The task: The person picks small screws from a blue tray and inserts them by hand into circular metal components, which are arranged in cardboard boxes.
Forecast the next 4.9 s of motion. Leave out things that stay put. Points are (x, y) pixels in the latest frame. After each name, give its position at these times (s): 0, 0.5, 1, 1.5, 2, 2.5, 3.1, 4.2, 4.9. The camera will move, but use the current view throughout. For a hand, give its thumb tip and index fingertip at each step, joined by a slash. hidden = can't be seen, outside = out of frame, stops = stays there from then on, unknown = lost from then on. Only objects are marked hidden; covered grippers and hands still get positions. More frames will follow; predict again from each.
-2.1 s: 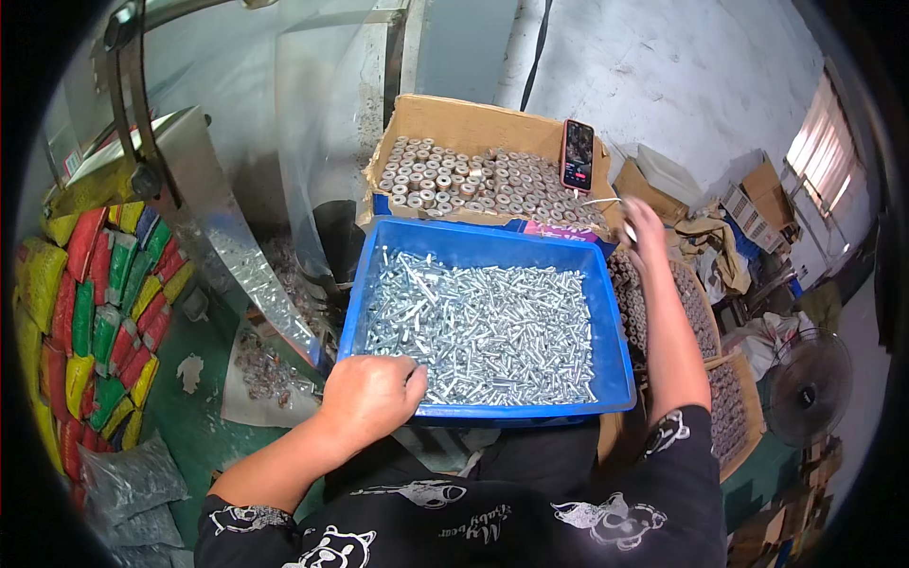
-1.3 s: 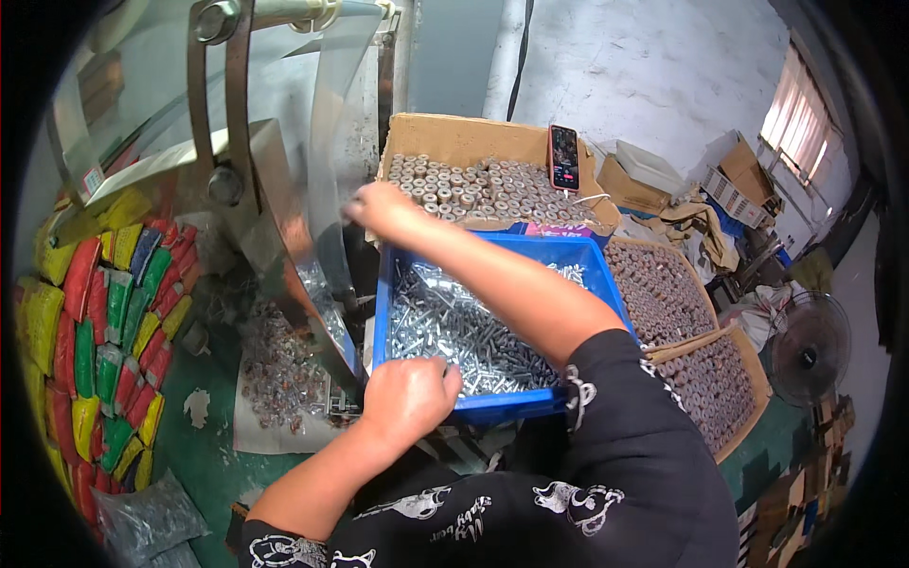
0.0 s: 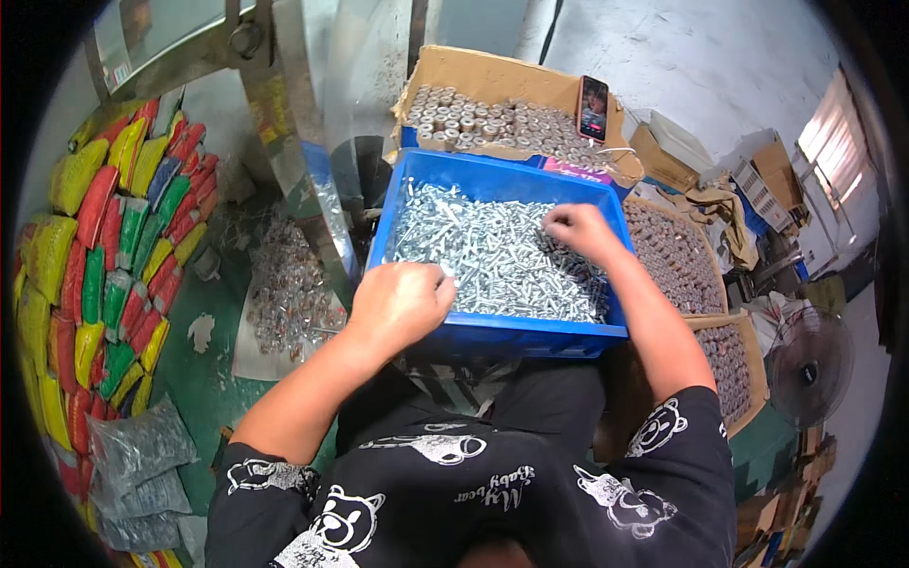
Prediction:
bunch of small silver screws: (551, 224) (462, 201) (369, 163) hidden hidden hidden hidden hidden hidden
handful of round metal rings: hidden hidden hidden hidden hidden (688, 318) hidden hidden (492, 107)
left hand: (449, 279)/(430, 290) (452, 285)/(433, 296) (441, 288)/(420, 298) (437, 276)/(416, 285) (428, 279)/(407, 288) (433, 280)/(410, 292) (434, 287)/(414, 299) (451, 287)/(430, 301) (455, 286)/(433, 301)
right hand: (551, 224)/(550, 225) (459, 204)/(470, 202) (362, 162)/(372, 180) (584, 203)/(577, 191) (660, 348)/(662, 340) (687, 305)/(681, 302) (615, 235)/(617, 232) (489, 124)/(491, 124) (487, 104)/(496, 105)

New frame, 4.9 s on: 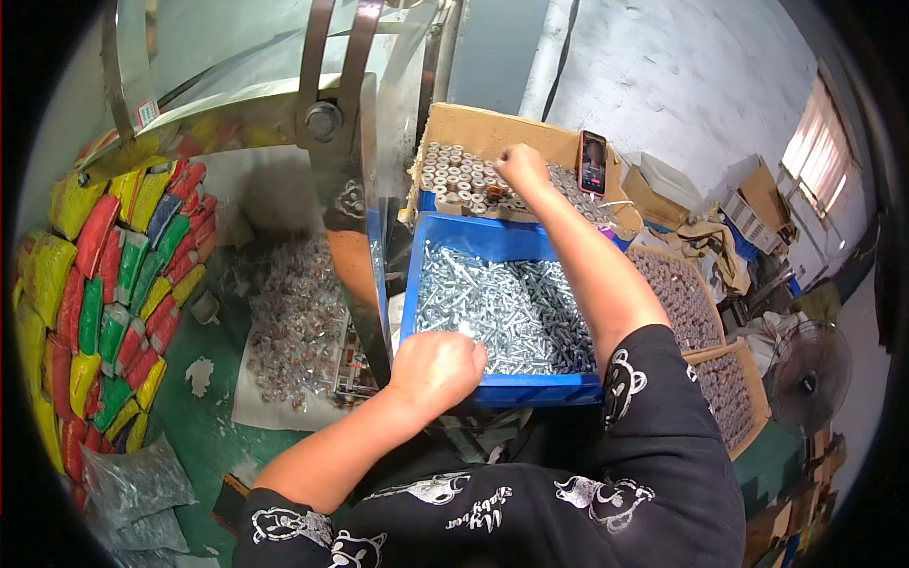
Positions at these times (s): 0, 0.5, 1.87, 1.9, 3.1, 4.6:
handful of round metal rings: (500, 166) (473, 177) hidden hidden hidden hidden
left hand: (480, 346)/(458, 360) (477, 348)/(456, 365) (466, 342)/(449, 352) (464, 342)/(447, 352) (475, 344)/(456, 356) (458, 337)/(433, 350)
right hand: (496, 163)/(504, 163) (474, 179)/(477, 178) (535, 293)/(521, 271) (553, 306)/(537, 278) (509, 256)/(508, 258) (684, 355)/(684, 346)

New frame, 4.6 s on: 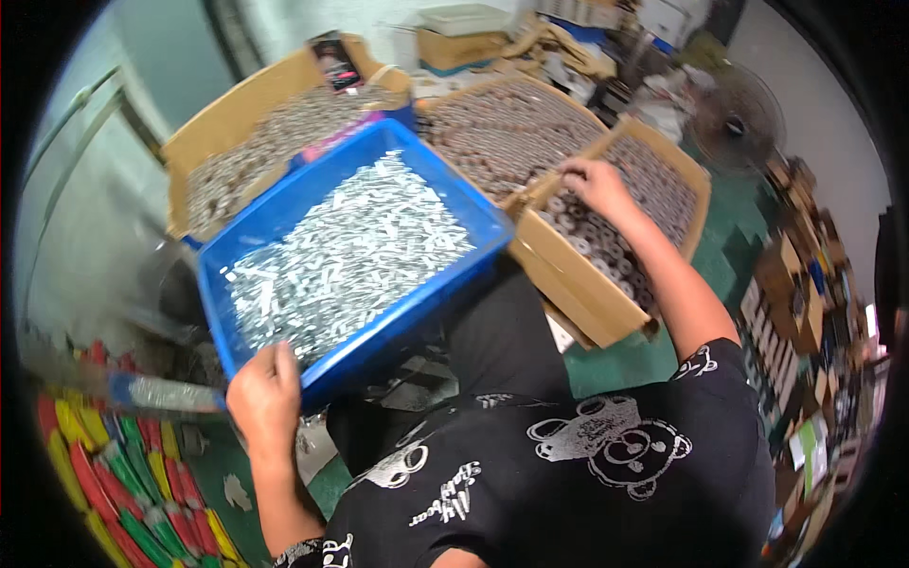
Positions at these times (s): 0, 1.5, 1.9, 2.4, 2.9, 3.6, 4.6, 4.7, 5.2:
bunch of small silver screws: hidden hidden hidden hidden hidden (358, 206) (323, 218) (311, 210) hidden
left hand: (284, 345)/(280, 368) (302, 344)/(301, 366) (307, 338)/(305, 360) (305, 339)/(303, 358) (301, 338)/(301, 356) (297, 337)/(299, 353) (305, 338)/(306, 355) (303, 339)/(305, 356) (300, 345)/(299, 360)
right hand: (567, 180)/(562, 169) (474, 111)/(476, 108) (273, 140)/(277, 141) (184, 277)/(193, 258) (400, 258)/(362, 234) (353, 208)/(355, 209) (321, 224)/(331, 211) (308, 219)/(320, 206) (206, 250)/(198, 242)

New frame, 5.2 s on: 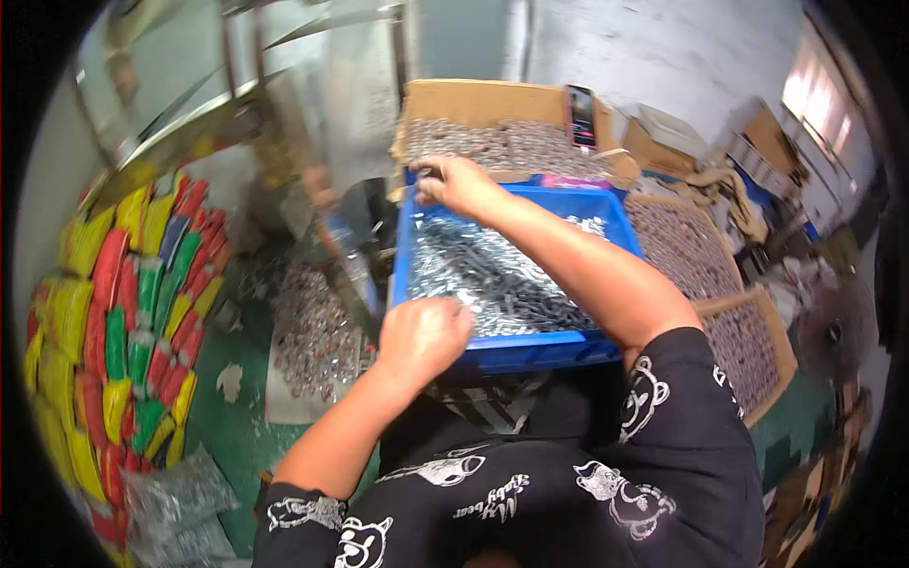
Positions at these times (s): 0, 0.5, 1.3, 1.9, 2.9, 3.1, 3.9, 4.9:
left hand: (469, 309)/(452, 320) (455, 297)/(428, 313) (458, 301)/(435, 315) (458, 306)/(439, 322) (477, 308)/(460, 325) (483, 312)/(464, 328) (469, 304)/(451, 317) (475, 302)/(456, 319)
right hand: (424, 184)/(415, 172) (681, 387)/(679, 358) (695, 381)/(687, 369) (636, 225)/(641, 222) (467, 169)/(452, 164) (461, 157)/(454, 145) (561, 284)/(545, 256) (564, 208)/(557, 212)

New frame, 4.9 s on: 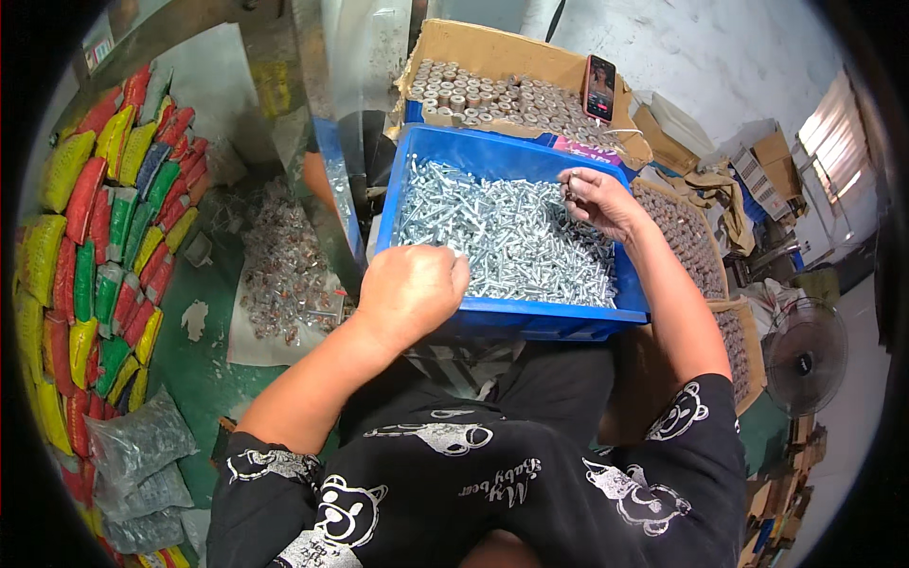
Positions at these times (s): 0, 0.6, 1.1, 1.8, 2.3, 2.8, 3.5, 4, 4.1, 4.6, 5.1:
bunch of small silver screws: (570, 192) (487, 192) (482, 204) (438, 150) (403, 110) hidden hidden hidden hidden hidden hidden
handful of round metal rings: hidden hidden hidden hidden hidden hidden (700, 312) hidden hidden hidden (447, 82)
left hand: (465, 260)/(441, 276) (472, 265)/(448, 280) (471, 264)/(445, 278) (468, 263)/(447, 280) (467, 265)/(447, 280) (454, 254)/(427, 269) (450, 257)/(419, 272) (444, 266)/(422, 284) (451, 266)/(429, 283) (461, 268)/(438, 284) (464, 268)/(439, 284)
right hand: (570, 176)/(561, 179) (489, 200)/(494, 199) (491, 215)/(492, 211) (505, 198)/(509, 201) (395, 114)/(401, 103) (702, 298)/(701, 291) (704, 299)/(698, 293) (682, 253)/(685, 252) (693, 244)/(693, 243) (497, 95)/(494, 95) (440, 82)/(451, 85)

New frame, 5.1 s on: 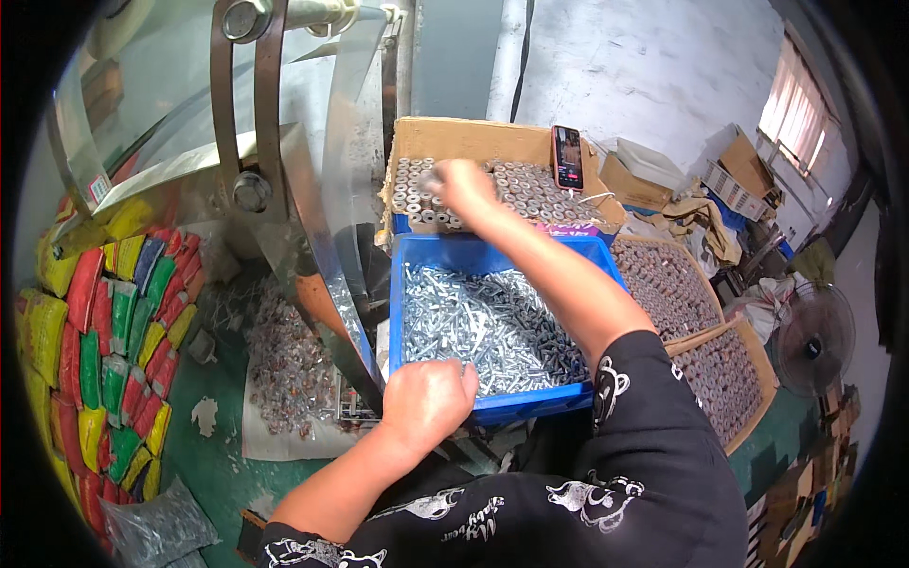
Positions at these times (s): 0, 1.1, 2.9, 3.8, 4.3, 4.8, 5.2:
handful of round metal rings: hidden hidden hidden hidden (698, 324) (606, 241) (500, 169)
left hand: (473, 368)/(452, 384) (458, 359)/(440, 373) (479, 362)/(458, 376) (456, 359)/(432, 373) (455, 358)/(433, 375) (460, 369)/(442, 384) (471, 365)/(452, 383)
right hand: (424, 185)/(434, 186) (549, 320)/(549, 313) (401, 236)/(413, 248) (671, 401)/(673, 386) (700, 302)/(693, 304) (680, 279)/(681, 277) (500, 165)/(493, 155)

